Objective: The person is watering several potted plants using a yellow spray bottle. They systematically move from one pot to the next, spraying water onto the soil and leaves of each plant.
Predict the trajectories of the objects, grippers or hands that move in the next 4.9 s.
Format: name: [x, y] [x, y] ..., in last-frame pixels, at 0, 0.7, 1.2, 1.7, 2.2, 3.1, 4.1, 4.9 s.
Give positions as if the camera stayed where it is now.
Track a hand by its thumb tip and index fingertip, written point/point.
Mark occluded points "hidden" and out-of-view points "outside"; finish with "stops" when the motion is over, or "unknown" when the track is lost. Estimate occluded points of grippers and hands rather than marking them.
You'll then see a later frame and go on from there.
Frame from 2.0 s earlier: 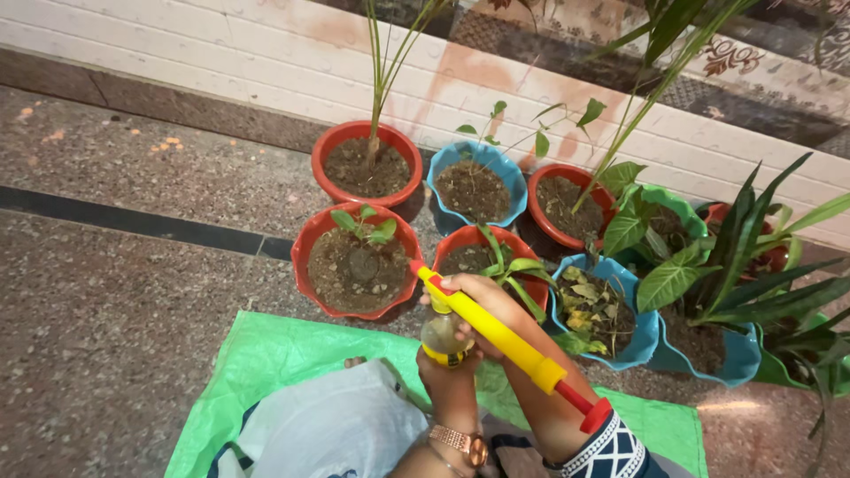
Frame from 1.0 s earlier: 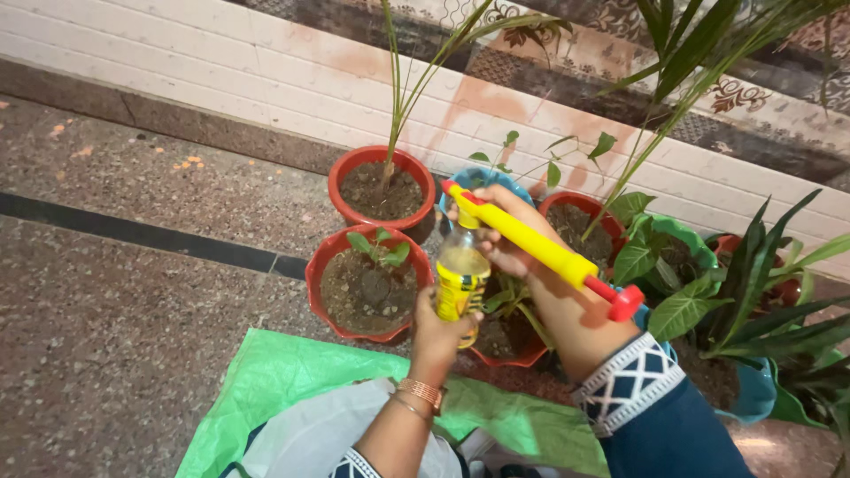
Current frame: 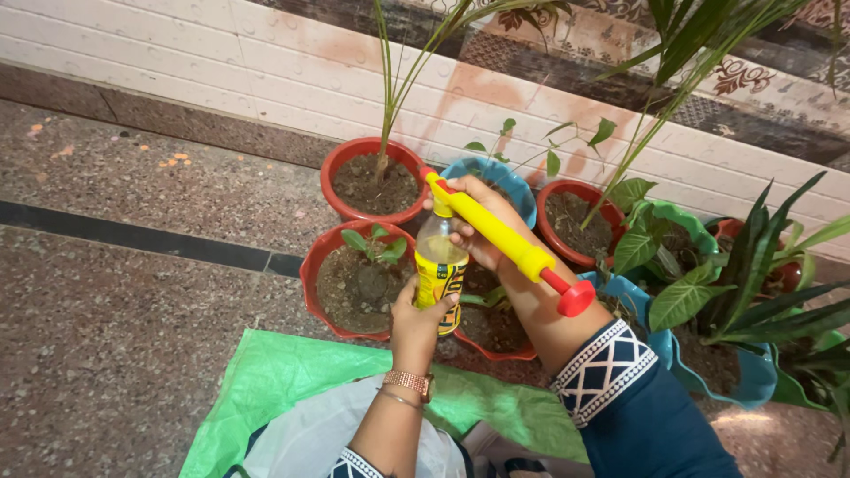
yellow spray bottle with red pump handle: [442, 259] [533, 285] [530, 280] [570, 290] [608, 293] [621, 321] [621, 381] [655, 407]
left hand: [455, 297]/[438, 277] [532, 339]/[502, 309] [523, 334]/[504, 304] [549, 352]/[522, 303] [583, 344]/[568, 306] [594, 370]/[574, 327] [594, 433]/[572, 374] [615, 447]/[593, 397]
right hand: [455, 180]/[435, 192] [569, 207]/[541, 208] [564, 209]/[543, 208] [636, 225]/[605, 220] [678, 238]/[652, 230] [713, 276]/[675, 264] [694, 345]/[663, 322] [747, 380]/[709, 369]

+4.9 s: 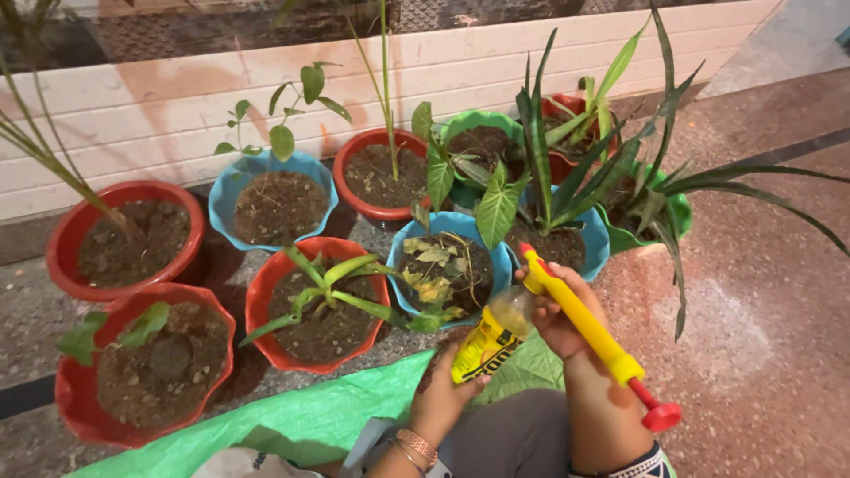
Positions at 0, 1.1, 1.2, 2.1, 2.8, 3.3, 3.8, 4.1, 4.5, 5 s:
yellow spray bottle with red pump handle: [501, 325] [520, 322] [515, 326] [510, 328] [472, 345] [467, 346] [465, 350] [451, 355] [412, 373] [411, 373]
left hand: [487, 379]/[456, 342] [493, 393]/[464, 341] [492, 388]/[460, 333] [489, 387]/[462, 343] [477, 399]/[438, 357] [474, 396]/[449, 365] [473, 398]/[446, 367] [466, 397]/[432, 362] [341, 338]/[335, 309] [312, 322]/[344, 295]
right hand: [555, 263]/[526, 268] [580, 268]/[554, 270] [575, 271]/[554, 268] [570, 271]/[542, 271] [509, 286]/[483, 293] [493, 287]/[470, 286] [491, 290]/[468, 290] [472, 300]/[448, 304] [409, 302]/[392, 317] [404, 320]/[392, 331]

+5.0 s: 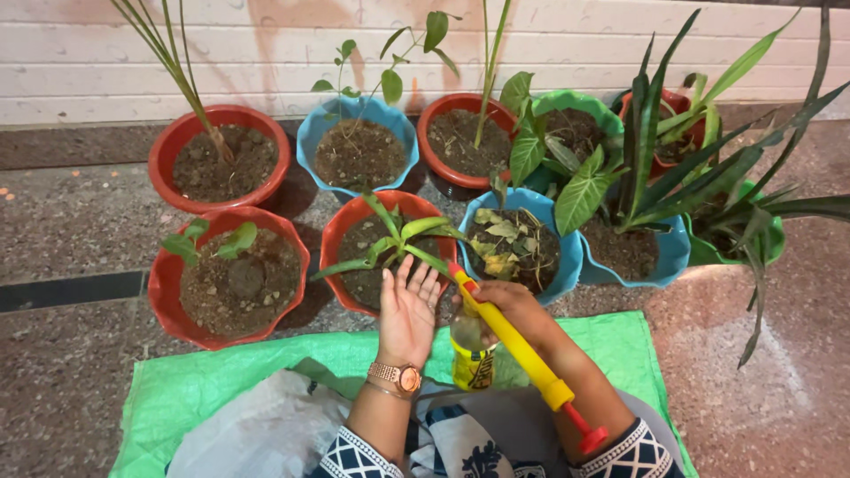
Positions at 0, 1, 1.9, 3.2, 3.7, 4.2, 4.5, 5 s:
yellow spray bottle with red pump handle: [473, 343] [405, 361] [302, 340] [318, 247] [312, 255] [338, 255] [404, 264] [412, 266]
left hand: [383, 273]/[415, 253] [258, 260]/[284, 241] [243, 267]/[249, 256] [312, 262]/[334, 256] [312, 264]/[331, 253] [316, 262]/[342, 256] [420, 302]/[410, 292] [434, 316]/[413, 298]
right hand: [475, 290]/[459, 298] [417, 308]/[396, 321] [297, 282]/[281, 295] [272, 158]/[255, 173] [252, 174]/[239, 192] [333, 160]/[304, 175] [430, 158]/[393, 169] [428, 170]/[400, 190]

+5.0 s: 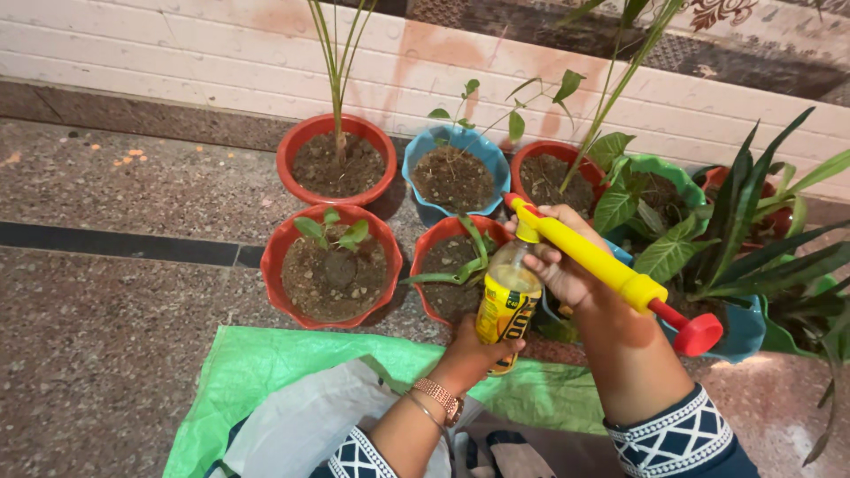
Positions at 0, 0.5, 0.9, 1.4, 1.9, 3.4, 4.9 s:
yellow spray bottle with red pump handle: [511, 292] [521, 300] [579, 331] [585, 339] [588, 337] [705, 313] [736, 352]
left hand: [520, 344]/[497, 322] [526, 353]/[495, 322] [562, 385]/[530, 341] [576, 383]/[550, 341] [574, 383]/[540, 345] [684, 370]/[660, 338] [704, 407]/[676, 368]
right hand: [552, 209]/[522, 221] [570, 227]/[537, 232] [673, 279]/[628, 268] [650, 288]/[616, 286] [664, 292]/[628, 286] [761, 238]/[733, 227] [820, 297]/[792, 289]

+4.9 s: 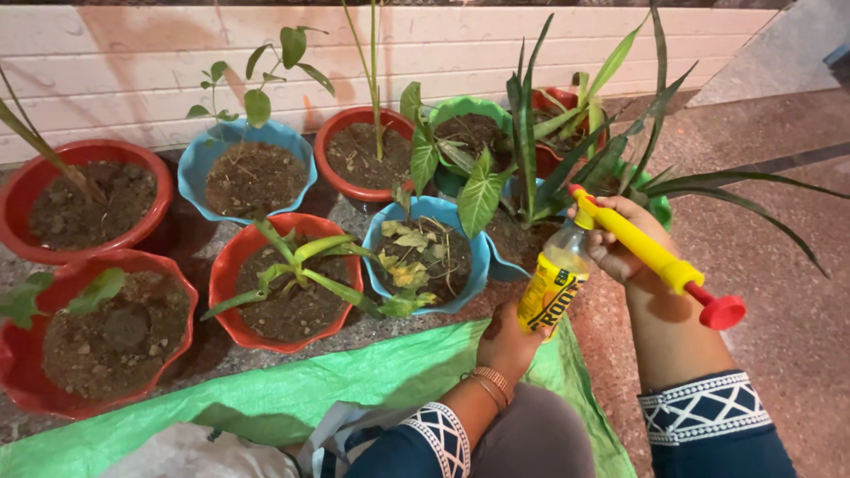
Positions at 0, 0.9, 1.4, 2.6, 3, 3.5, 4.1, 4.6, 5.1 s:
yellow spray bottle with red pump handle: [558, 272] [546, 284] [585, 284] [567, 265] [570, 230] [568, 231] [529, 241] [518, 250] [500, 257]
left hand: [547, 331]/[520, 303] [531, 338]/[505, 308] [553, 349]/[530, 298] [547, 331]/[519, 283] [551, 286]/[524, 240] [540, 302]/[523, 258] [523, 298]/[491, 258] [520, 308]/[489, 271] [509, 316]/[474, 280]
right hand: [604, 200]/[583, 200] [591, 215]/[571, 217] [667, 223]/[640, 212] [648, 202]/[622, 189] [634, 145]/[610, 140] [627, 147]/[610, 143] [579, 151]/[552, 160] [554, 160]/[534, 163] [528, 164]/[502, 177]

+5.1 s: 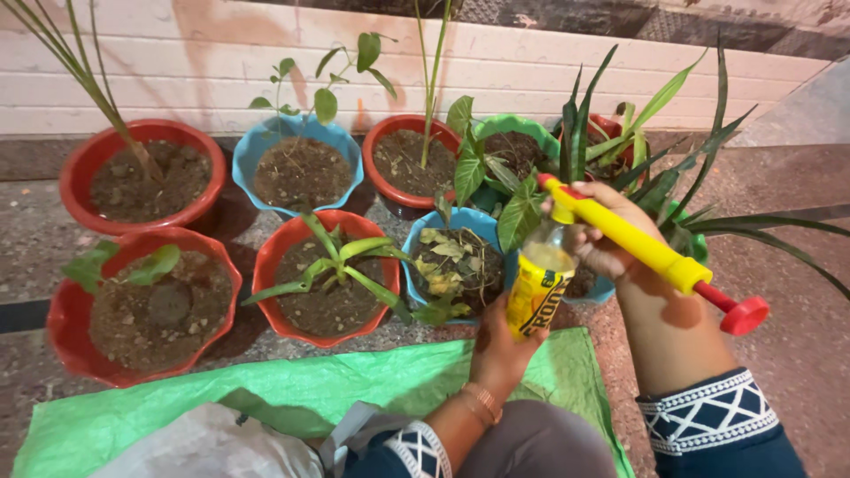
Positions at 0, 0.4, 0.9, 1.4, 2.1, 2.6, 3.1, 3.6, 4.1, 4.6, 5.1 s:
yellow spray bottle with red pump handle: [543, 272] [493, 266] [479, 262] [478, 264] [385, 263] [366, 257] [369, 259] [300, 251] [252, 246] [271, 258] [292, 370]
left hand: [545, 332]/[512, 292] [500, 324]/[461, 287] [487, 321]/[457, 284] [484, 324]/[461, 287] [407, 312]/[377, 290] [389, 301]/[371, 282] [390, 305]/[373, 288] [333, 285]/[317, 269] [293, 273]/[276, 258] [316, 289]/[299, 274] [347, 375]/[333, 365]
right hand: [583, 185]/[555, 195] [524, 168]/[500, 180] [497, 168]/[478, 181] [498, 171]/[479, 182] [400, 167]/[375, 194] [371, 160]/[350, 174] [375, 165]/[356, 185] [272, 145]/[254, 168] [196, 143]/[186, 159] [206, 154]/[185, 169] [224, 298]/[231, 325]

